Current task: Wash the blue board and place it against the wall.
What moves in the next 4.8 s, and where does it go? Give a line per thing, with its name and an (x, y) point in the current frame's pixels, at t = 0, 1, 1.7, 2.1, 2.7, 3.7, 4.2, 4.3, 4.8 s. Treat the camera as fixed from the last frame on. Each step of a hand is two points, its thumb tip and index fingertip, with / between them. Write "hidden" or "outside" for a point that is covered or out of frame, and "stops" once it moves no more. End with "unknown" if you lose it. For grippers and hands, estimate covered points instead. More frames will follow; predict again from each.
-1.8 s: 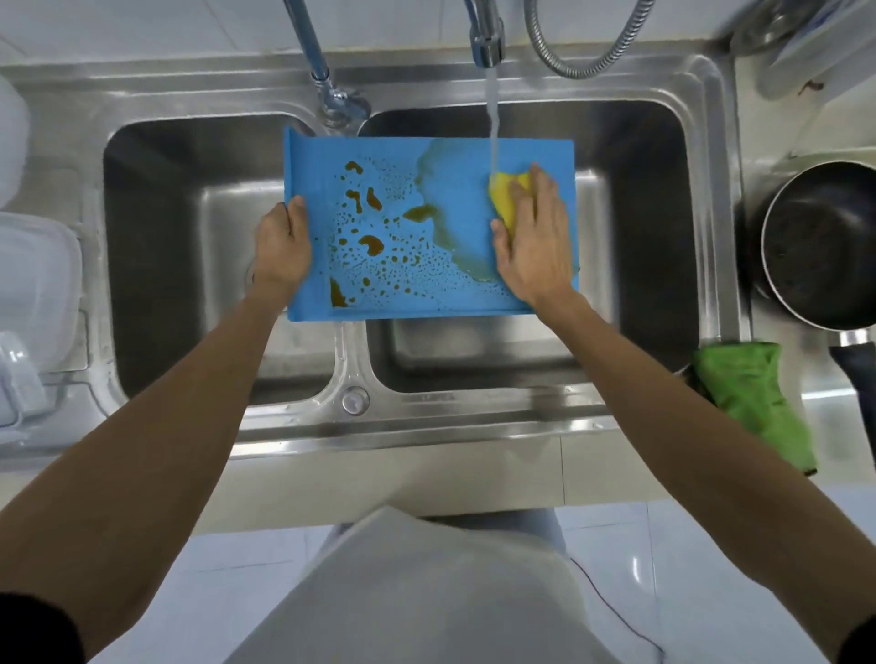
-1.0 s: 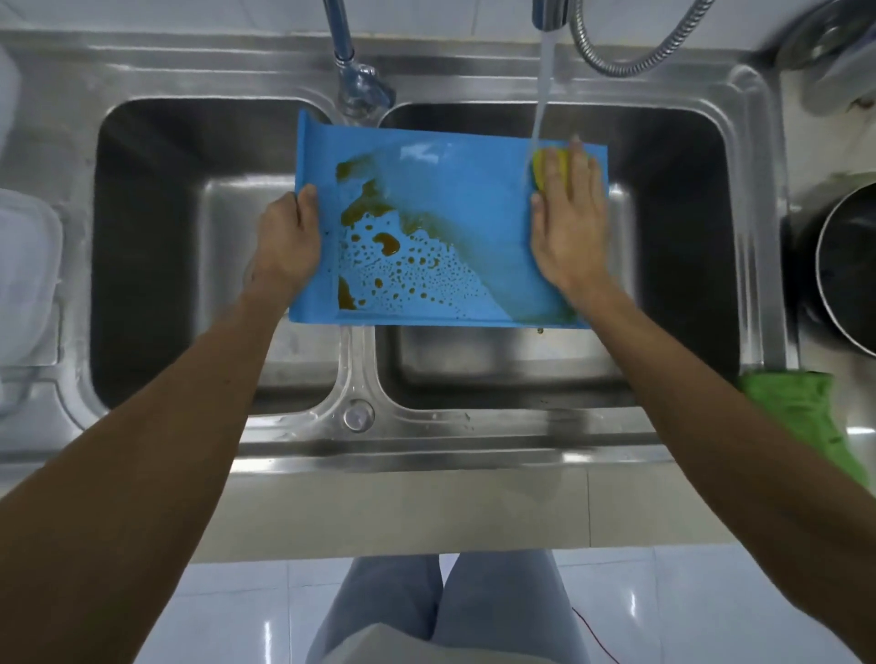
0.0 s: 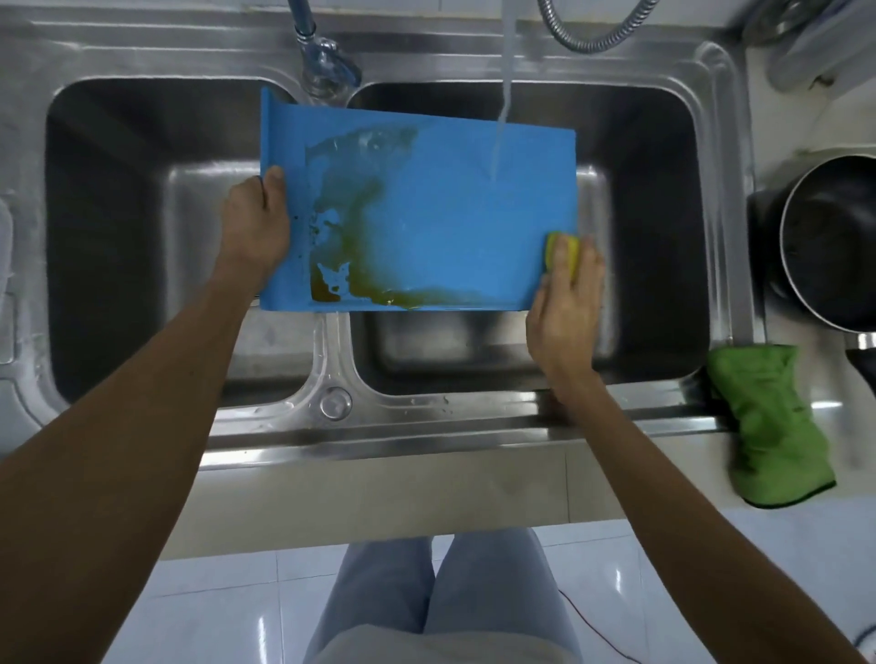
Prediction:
yellow sponge: (564, 257) (311, 181) (309, 232) (466, 254) (415, 179) (323, 191) (488, 222) (435, 261) (593, 177)
left hand: (273, 166)/(277, 214) (250, 162)/(287, 204) (250, 155)/(298, 191) (268, 166)/(285, 219) (269, 170)/(280, 217) (268, 168)/(290, 219) (272, 165)/(285, 216) (274, 166)/(289, 216) (262, 167)/(282, 224)
right hand: (553, 279)/(567, 239) (343, 216)/(306, 176) (305, 279)/(294, 224) (466, 286)/(471, 238) (411, 219)/(409, 163) (329, 233)/(312, 182) (470, 254)/(488, 206) (432, 297)/(430, 246) (582, 175)/(592, 173)

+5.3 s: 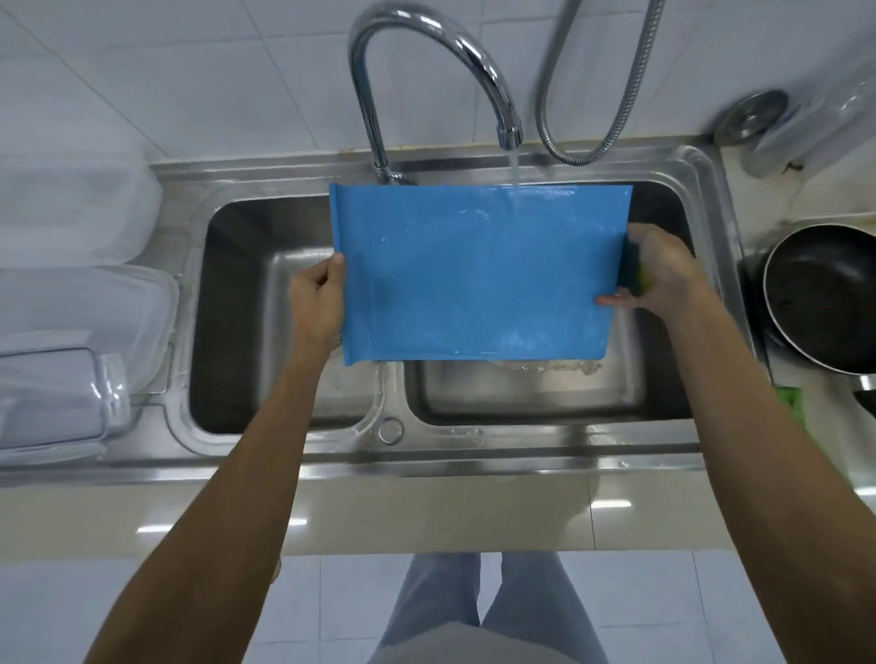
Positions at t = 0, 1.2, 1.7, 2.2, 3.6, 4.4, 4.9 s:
blue plastic board: (479, 272) (458, 291) (448, 283) stops
yellow sponge: (637, 271) (584, 261) (522, 253) (371, 238) (438, 302) (493, 245) (564, 268)
left hand: (340, 257)/(339, 294) (335, 260)/(358, 290) (337, 253)/(354, 280) (348, 257)/(368, 279) (394, 254)/(390, 273) stops
right hand: (614, 236)/(600, 232) (567, 284)/(574, 247) (502, 268)/(532, 238) (370, 265)/(371, 226) (428, 324)/(440, 290) (501, 263)/(493, 237) (566, 253)/(575, 264)

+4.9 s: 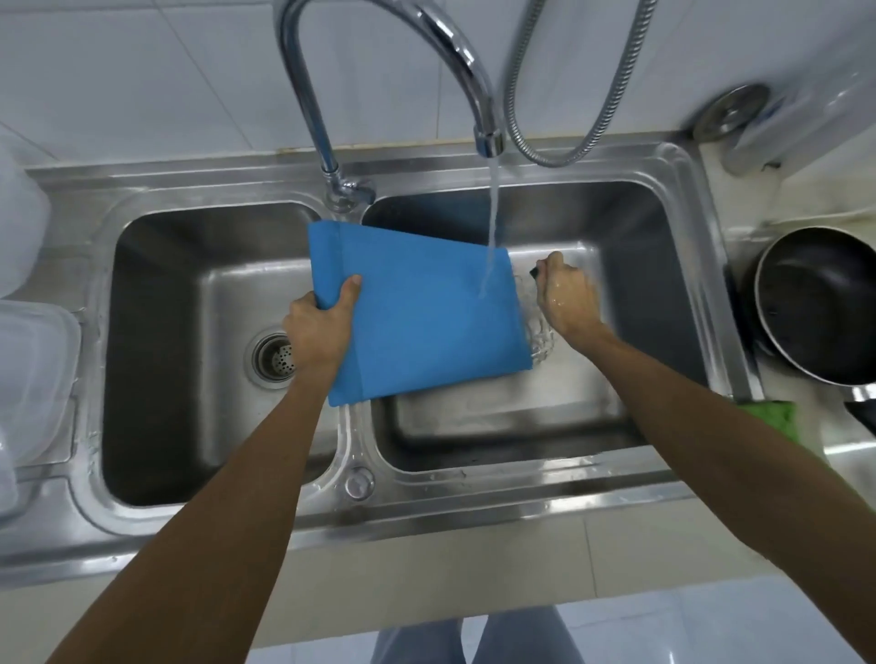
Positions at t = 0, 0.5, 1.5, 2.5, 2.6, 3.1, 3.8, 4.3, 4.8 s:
blue plastic board: (418, 309) (422, 313) (428, 322) (582, 285) (564, 294) (513, 335) (356, 311) (552, 300) (650, 302)
yellow sponge: (542, 278) (695, 179) (717, 194) stops
left hand: (355, 275)/(348, 302) (357, 274)/(350, 297) (330, 288)/(318, 310) (409, 306)/(416, 286) (393, 323)/(396, 301) (345, 369)/(337, 326) (174, 343)/(172, 319) (378, 324)/(382, 309) (351, 176)/(361, 195)
right hand: (545, 262)/(554, 273) (695, 195)/(726, 160) (536, 298)/(525, 305) (754, 291)/(732, 285) (737, 306)/(711, 300) (680, 345)/(656, 319) (531, 265)/(498, 277) (747, 240)/(713, 265) outside/(848, 299)

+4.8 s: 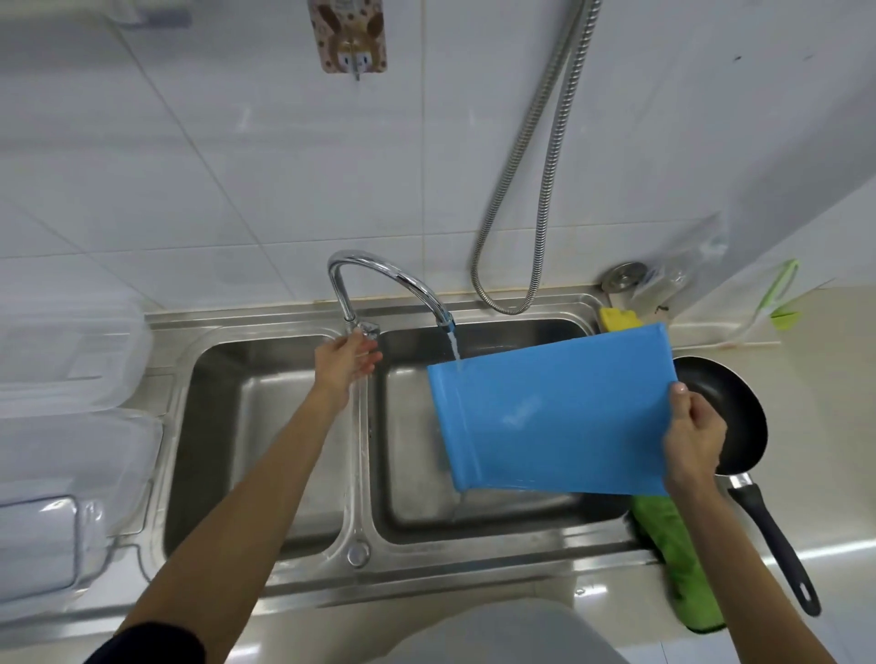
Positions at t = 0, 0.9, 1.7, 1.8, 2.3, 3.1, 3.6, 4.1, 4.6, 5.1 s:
blue plastic board: (557, 415) (538, 417) (448, 474) (435, 481) (387, 499) (314, 497) (307, 480) (305, 463) (305, 479) (302, 462)
green cloth: (679, 564) (679, 564) (712, 570) (714, 573) (627, 547) (279, 521) (348, 465) (305, 466) (229, 434) (204, 488)
left hand: (364, 330)/(369, 339) (397, 374)/(426, 397) (330, 476)/(347, 500) (316, 486)/(332, 509) (261, 505)/(267, 520) (205, 479)/(232, 506) (217, 486)/(239, 511) (213, 452)/(259, 455) (205, 456)/(257, 460) (206, 443)/(248, 457)
right hand: (680, 387)/(665, 417) (671, 405)/(648, 413) (673, 569)/(672, 535) (673, 573)/(670, 531) (620, 537)/(618, 500) (288, 528)/(289, 487) (352, 461)/(369, 430) (319, 474)/(331, 433) (236, 418)/(252, 383) (228, 491)/(236, 446)

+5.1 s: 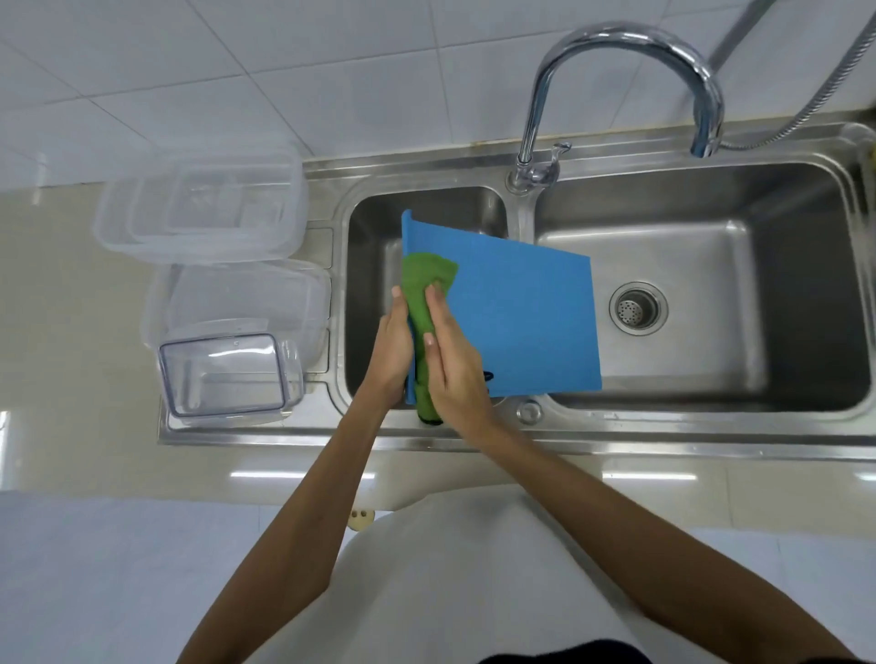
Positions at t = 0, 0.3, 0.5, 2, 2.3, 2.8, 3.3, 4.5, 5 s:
blue plastic board: (500, 315) (493, 315) (493, 307) (484, 306) (483, 314) (483, 310) (487, 298) (458, 296) (481, 317)
green cloth: (430, 326) (416, 268) (419, 291) (421, 312) (472, 270) (578, 292) (436, 234) (505, 323) (419, 369)
left hand: (401, 288)/(443, 305) (399, 276)/(438, 292) (386, 268)/(433, 279) (380, 263)/(410, 287) (385, 276)/(404, 308) (386, 273)/(409, 298) (390, 267)/(393, 314) (316, 287)/(352, 308) (347, 291)/(376, 308)
right hand: (429, 336)/(434, 291) (432, 257)/(434, 219) (423, 292)/(431, 252) (404, 313)/(407, 261) (466, 264)/(474, 224) (584, 277)/(602, 256) (441, 238)/(431, 188) (523, 346)/(519, 301) (433, 386)/(413, 348)

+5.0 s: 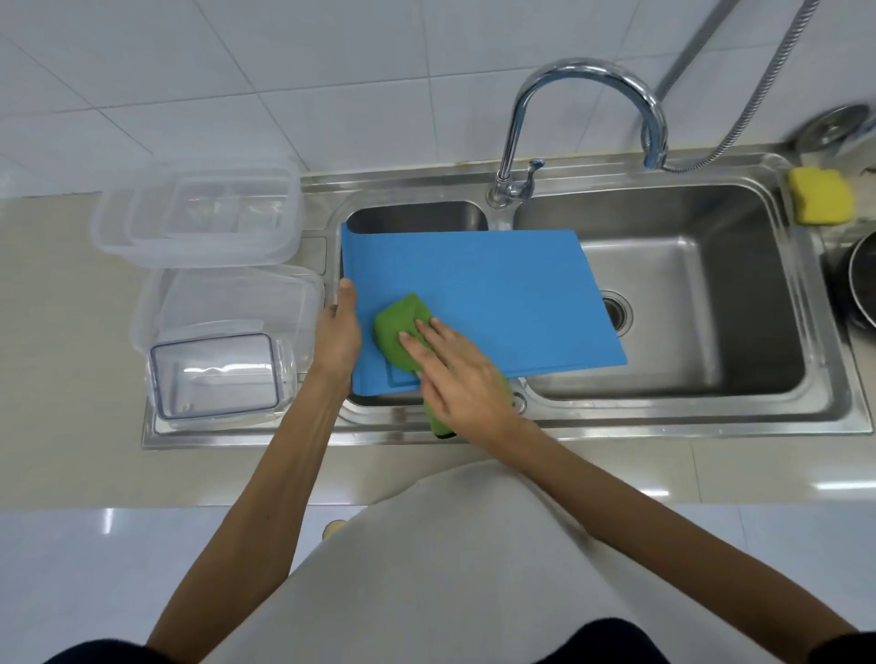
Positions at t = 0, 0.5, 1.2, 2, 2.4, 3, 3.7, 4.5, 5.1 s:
blue plastic board: (472, 307) (441, 292) (491, 292) (483, 334) (462, 332) (457, 330) (463, 308) (456, 270) (457, 260)
green cloth: (418, 353) (597, 312) (628, 291) (625, 311) (603, 327) (553, 307) (522, 278) (419, 206) (411, 299)
left hand: (351, 281)/(375, 300) (308, 279)/(336, 304) (348, 287)/(379, 288) (376, 318)/(381, 328) (380, 306)/(379, 307) (381, 303)/(373, 301) (397, 290)/(389, 288) (357, 222)/(406, 258) (346, 212)/(404, 243)
right hand: (430, 369)/(412, 334) (604, 285)/(605, 259) (650, 262)/(642, 238) (647, 303)/(620, 295) (606, 293)/(610, 283) (547, 285)/(564, 269) (512, 269)/(528, 247) (408, 205)/(408, 175) (399, 335)/(404, 293)

